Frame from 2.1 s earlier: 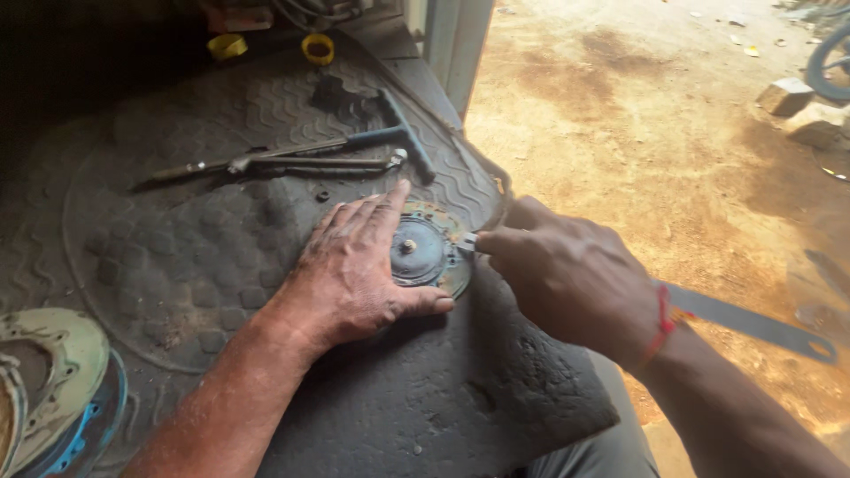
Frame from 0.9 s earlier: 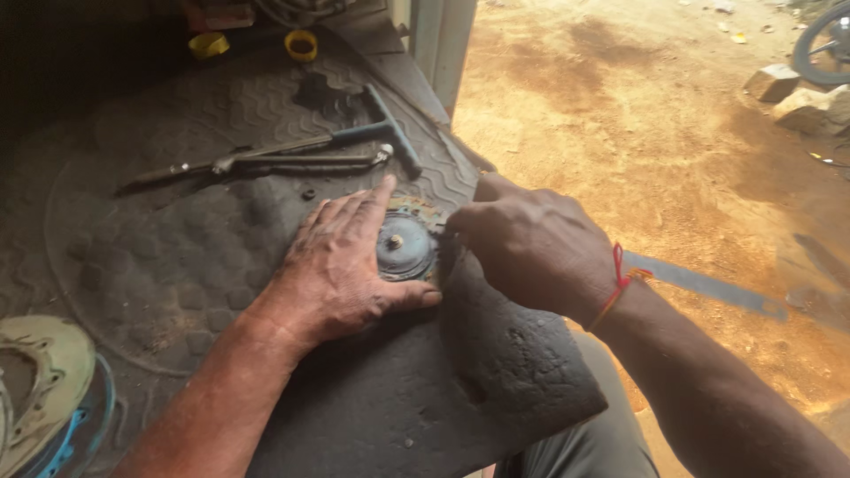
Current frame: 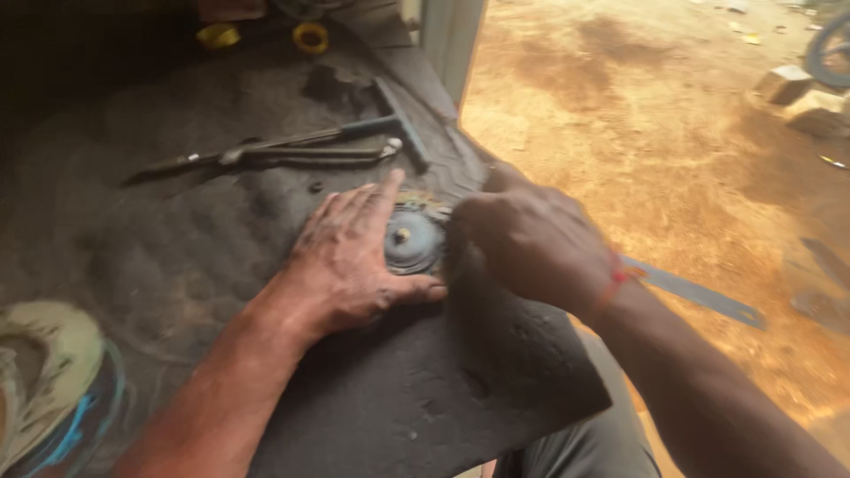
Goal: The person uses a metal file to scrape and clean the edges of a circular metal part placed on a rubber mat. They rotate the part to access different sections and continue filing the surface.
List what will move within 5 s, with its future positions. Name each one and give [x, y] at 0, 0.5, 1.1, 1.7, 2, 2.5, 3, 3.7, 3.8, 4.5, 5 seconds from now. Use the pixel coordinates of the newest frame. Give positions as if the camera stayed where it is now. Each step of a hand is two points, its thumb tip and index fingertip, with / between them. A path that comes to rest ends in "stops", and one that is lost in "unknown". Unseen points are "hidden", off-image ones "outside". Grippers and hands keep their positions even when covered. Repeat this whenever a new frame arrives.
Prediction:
flat metal file blade: [651, 276] [642, 266] [661, 284] [668, 279] [658, 267] [666, 278] [689, 269] [648, 257] [664, 249] [674, 243] [654, 249]
right hand: [468, 232]/[445, 231] [480, 229]/[459, 235] [477, 239]/[458, 243] [469, 234]/[451, 237] [489, 227]/[467, 235] [474, 249]/[469, 239] [490, 238]/[488, 233] [472, 224]/[471, 226] [467, 225]/[464, 226] [490, 229]/[481, 231] [461, 225]/[456, 225]

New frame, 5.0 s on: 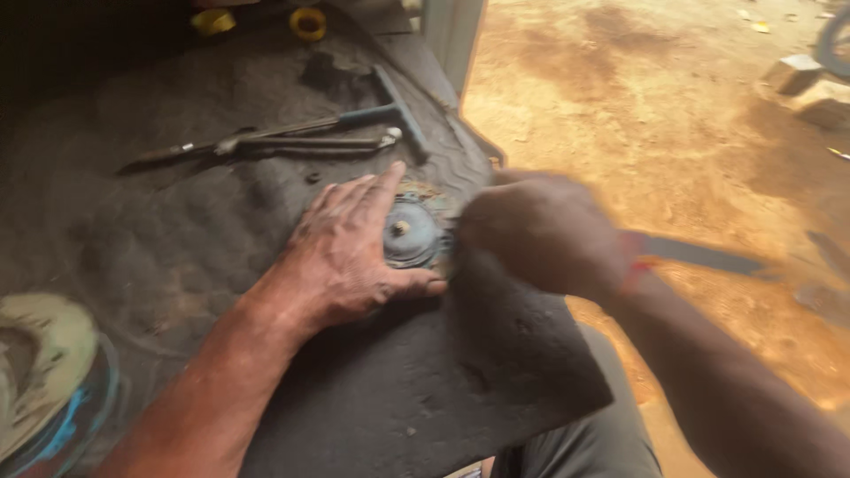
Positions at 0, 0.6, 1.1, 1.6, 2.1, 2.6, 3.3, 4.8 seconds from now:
flat metal file blade: [667, 248] [708, 242] [666, 235] [445, 174] [665, 252] [712, 280] [656, 251] [634, 243]
right hand: [468, 219]/[463, 219] [483, 228]/[479, 228] [474, 217]/[472, 218] [471, 188]/[467, 185] [480, 210]/[475, 222] [487, 233]/[478, 233] [490, 217]/[470, 227] [456, 211]/[455, 218]

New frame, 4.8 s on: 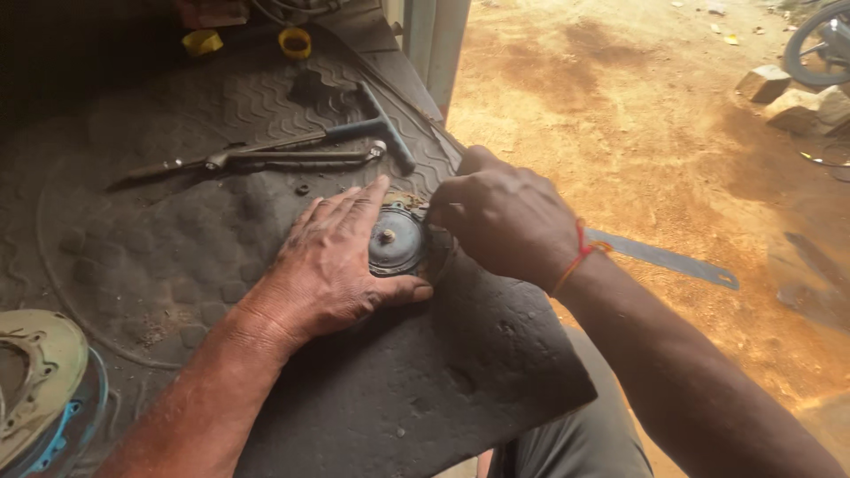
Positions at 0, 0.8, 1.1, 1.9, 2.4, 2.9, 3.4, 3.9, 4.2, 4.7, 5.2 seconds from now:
flat metal file blade: [614, 243] [600, 251] [603, 238] [597, 230] [597, 225] [623, 236] [578, 218] [593, 227] [600, 223] [625, 235] [623, 240]
right hand: [443, 218]/[443, 225] [438, 218]/[431, 229] [436, 213]/[437, 214] [431, 208]/[430, 211] [441, 215]/[435, 218] [429, 210]/[424, 214] [425, 209]/[425, 208] [411, 205]/[412, 207] [431, 209]/[429, 210] [455, 213]/[449, 228] [442, 214]/[439, 225]

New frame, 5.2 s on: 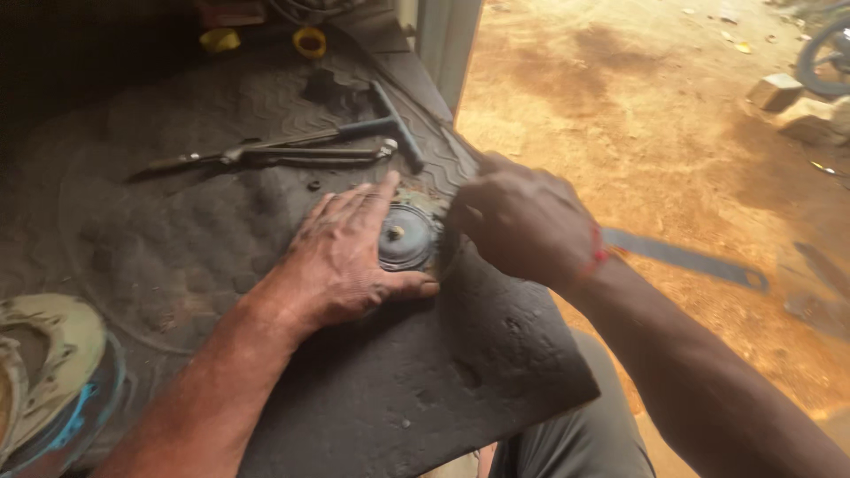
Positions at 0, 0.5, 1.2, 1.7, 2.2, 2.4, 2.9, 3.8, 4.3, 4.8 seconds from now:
flat metal file blade: [628, 242] [611, 232] [601, 232] [583, 222] [653, 256] [633, 243] [653, 264] [654, 280] [629, 312] [636, 324]
left hand: [432, 295]/[381, 170] [435, 297]/[383, 170] [433, 297]/[383, 171] [435, 299]/[388, 173] [433, 298]/[386, 170] [432, 297]/[387, 170] [430, 299]/[379, 172] [416, 314]/[397, 189] [418, 315]/[399, 192] [406, 264]/[399, 232]
right hand: [448, 214]/[446, 225] [447, 204]/[450, 211] [429, 206]/[434, 208] [422, 207]/[425, 206] [478, 243]/[469, 241] [458, 233]/[451, 233] [455, 244]/[455, 246] [459, 259]/[464, 255] [450, 285]/[449, 275] [480, 248]/[485, 229]

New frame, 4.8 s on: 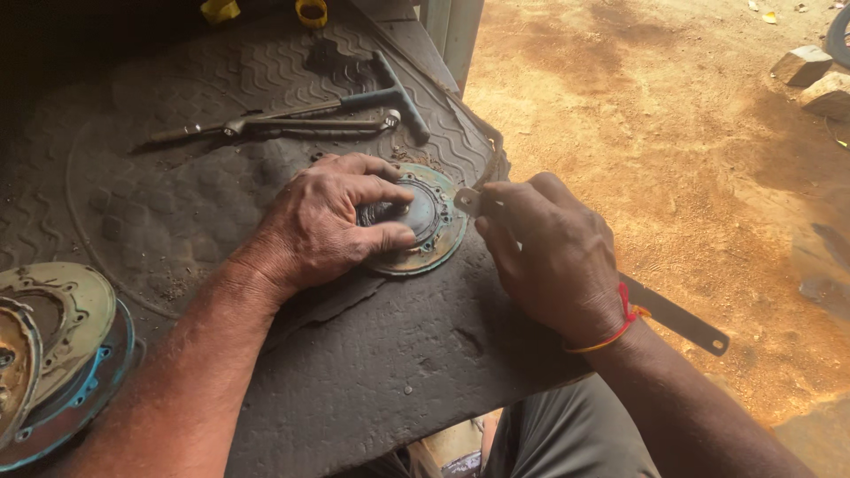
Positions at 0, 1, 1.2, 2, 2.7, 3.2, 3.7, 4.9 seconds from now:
flat metal file blade: [637, 295] [627, 255] [615, 240] [628, 257] [638, 257] [603, 229] [629, 251] [644, 283]
left hand: [409, 236]/[401, 204] [433, 279]/[405, 174] [434, 279]/[406, 173] [432, 273]/[401, 167] [430, 276]/[404, 170] [435, 278]/[406, 174] [432, 277]/[401, 172] [372, 118]/[354, 138]
right hand: [482, 219]/[487, 200] [457, 224]/[451, 210] [461, 200]/[456, 193] [452, 217]/[444, 203] [454, 226]/[446, 215] [446, 199]/[435, 190] [454, 217]/[438, 208] [480, 219]/[473, 210]

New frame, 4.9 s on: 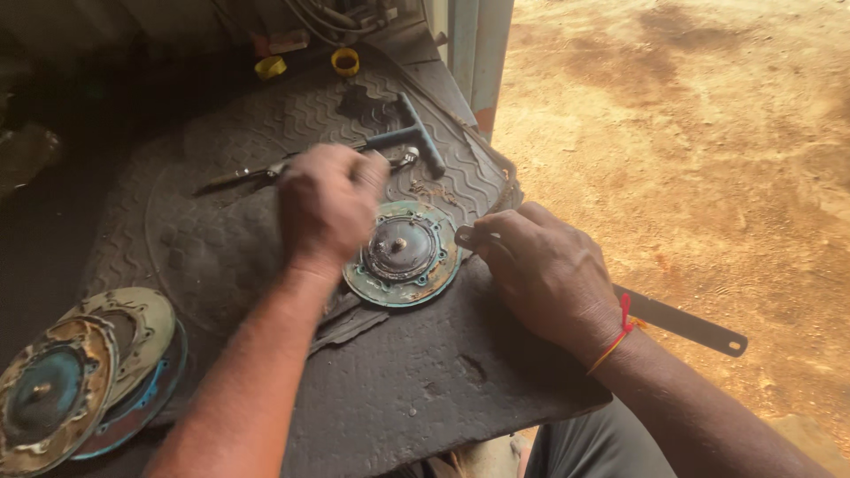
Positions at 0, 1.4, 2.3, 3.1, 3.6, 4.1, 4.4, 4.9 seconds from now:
flat metal file blade: [640, 307] [630, 301] [618, 280] [628, 281] [631, 290] stops
left hand: [381, 159]/[368, 177] [416, 229]/[399, 199] [412, 313]/[409, 199] [415, 311]/[407, 204] stops
right hand: [478, 247]/[472, 238] [469, 253]/[462, 237] [478, 239]/[457, 222] [469, 255]/[449, 241] [472, 249]/[455, 233] [478, 260]/[464, 242] stops

